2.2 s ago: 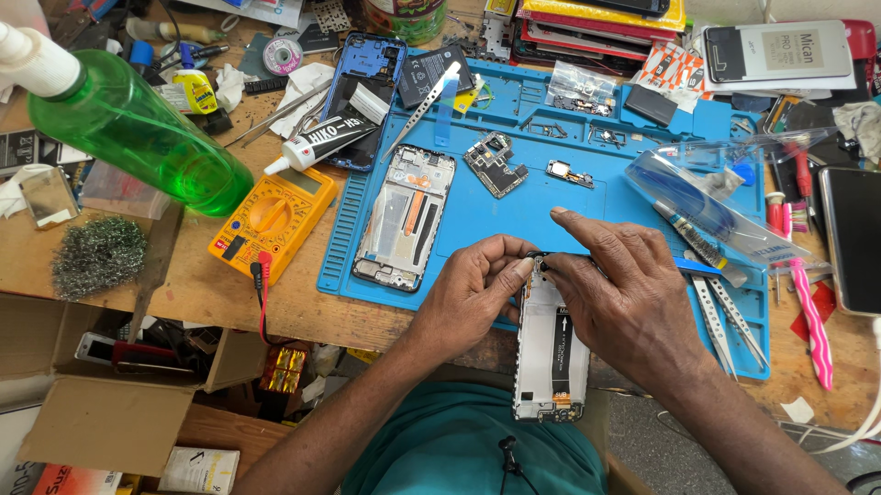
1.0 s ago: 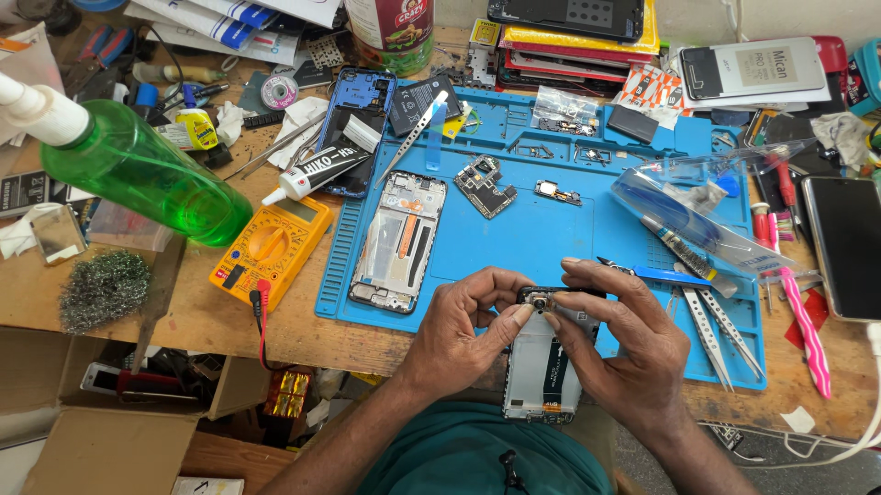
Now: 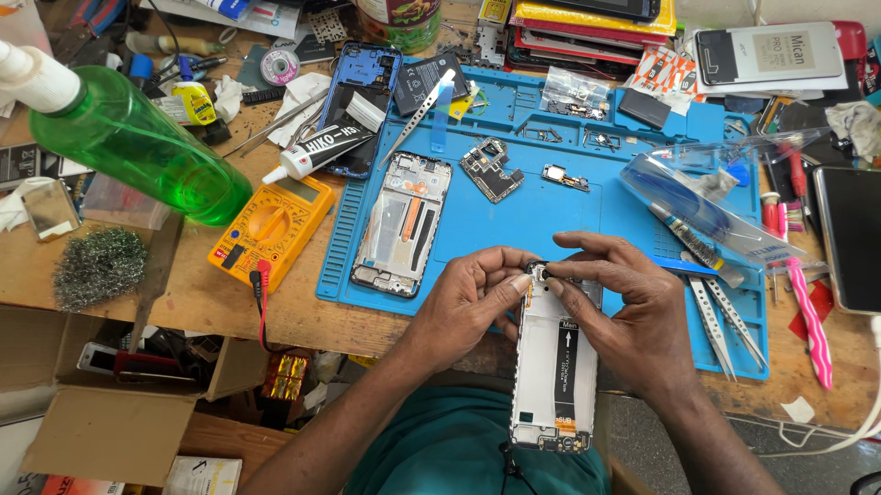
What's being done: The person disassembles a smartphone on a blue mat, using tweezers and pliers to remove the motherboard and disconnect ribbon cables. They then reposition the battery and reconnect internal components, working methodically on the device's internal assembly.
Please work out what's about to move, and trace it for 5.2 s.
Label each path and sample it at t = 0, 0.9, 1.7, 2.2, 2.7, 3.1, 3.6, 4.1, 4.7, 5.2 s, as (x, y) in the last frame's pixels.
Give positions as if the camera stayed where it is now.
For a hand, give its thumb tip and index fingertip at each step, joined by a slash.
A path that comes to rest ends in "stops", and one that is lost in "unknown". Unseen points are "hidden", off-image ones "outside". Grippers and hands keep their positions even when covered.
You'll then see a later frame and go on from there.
white phone chassis with black ribbon cable: (556, 357) (556, 355) (557, 351) (556, 353) (555, 353) (561, 351) (561, 350) (560, 350) (571, 320) (561, 328)
small camera module: (538, 271) (540, 269) (542, 271) (544, 270) (545, 284) (537, 288) (535, 285) (572, 263) (612, 239) (612, 239)
left hand: (527, 280)/(545, 267) (530, 280)/(543, 268) (532, 282)/(544, 269) (533, 282)/(545, 269) (537, 286)/(545, 278) (535, 288)/(543, 280) (537, 285)/(544, 276) (535, 280)/(545, 271) (515, 269)/(520, 256) (487, 339)/(468, 268)
right hand: (556, 292)/(551, 268) (553, 285)/(550, 270) (555, 286)/(558, 266) (554, 286)/(558, 269) (554, 297)/(570, 265) (557, 309)/(584, 269) (555, 310)/(566, 276) (583, 287)/(590, 263) (630, 306)/(639, 266) (619, 400)/(625, 302)

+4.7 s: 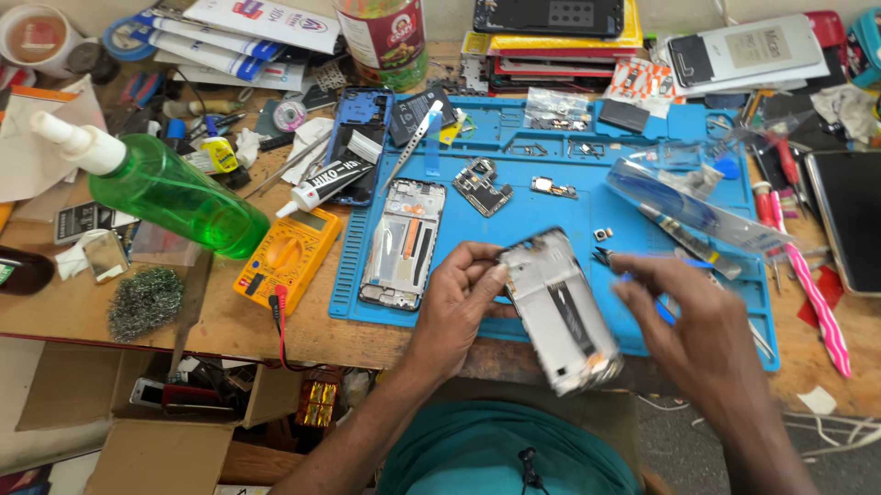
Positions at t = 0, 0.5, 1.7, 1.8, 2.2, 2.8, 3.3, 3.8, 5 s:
white phone chassis with black ribbon cable: (559, 311) (551, 320) (532, 282) (527, 285) (516, 282) (510, 276) (511, 275) (508, 274) (535, 275)
silver perforated tweezers: (735, 306) (735, 306) hidden hidden (612, 346) (589, 355) (573, 369) (574, 380) (657, 357)
left hand: (503, 267)/(509, 255) (483, 334)/(463, 271) (496, 348)/(462, 268) (490, 350)/(460, 271) (487, 349)/(457, 273) (494, 350)/(461, 281) (494, 350)/(461, 279) (493, 351)/(462, 279) (508, 349)/(511, 301)
right hand: (614, 294)/(620, 256) (612, 384)/(608, 291) unknown

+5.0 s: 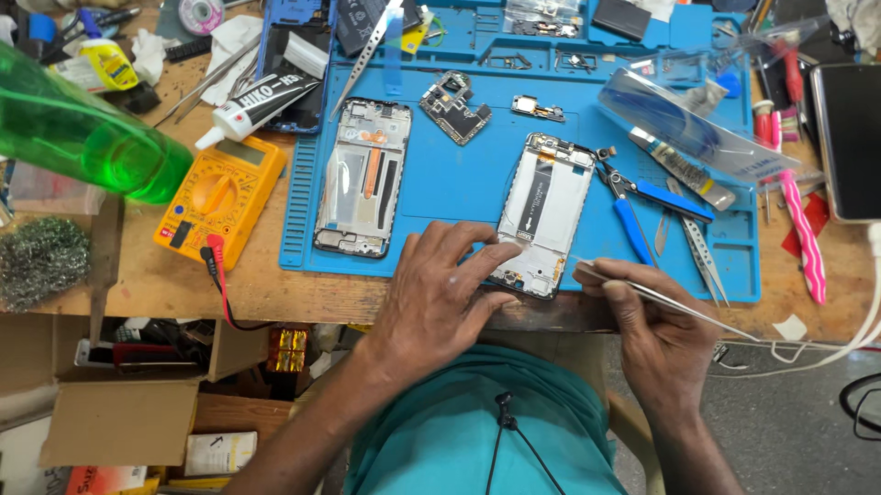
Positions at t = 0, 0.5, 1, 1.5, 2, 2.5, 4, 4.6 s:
white phone chassis with black ribbon cable: (542, 214) (516, 196) (513, 194) (508, 195) (507, 196) (510, 199) (507, 227) (504, 223)
silver perforated tweezers: (668, 301) (627, 243) (681, 270) (631, 296) (628, 305) (622, 316) (676, 309) (651, 295)
left hand: (508, 302)/(513, 247) (507, 300)/(517, 262) (523, 274)/(538, 226) (529, 297)/(556, 202) (531, 309)/(555, 209) (530, 309)/(556, 212) (539, 302)/(564, 214) (536, 307)/(563, 217)
right hand: (611, 283)/(605, 260) (592, 234)/(579, 203) (618, 262)/(623, 246) (578, 273)/(584, 254) (572, 275)/(577, 259) (567, 274)/(573, 257) (604, 266)/(612, 259) (585, 272)/(590, 259)

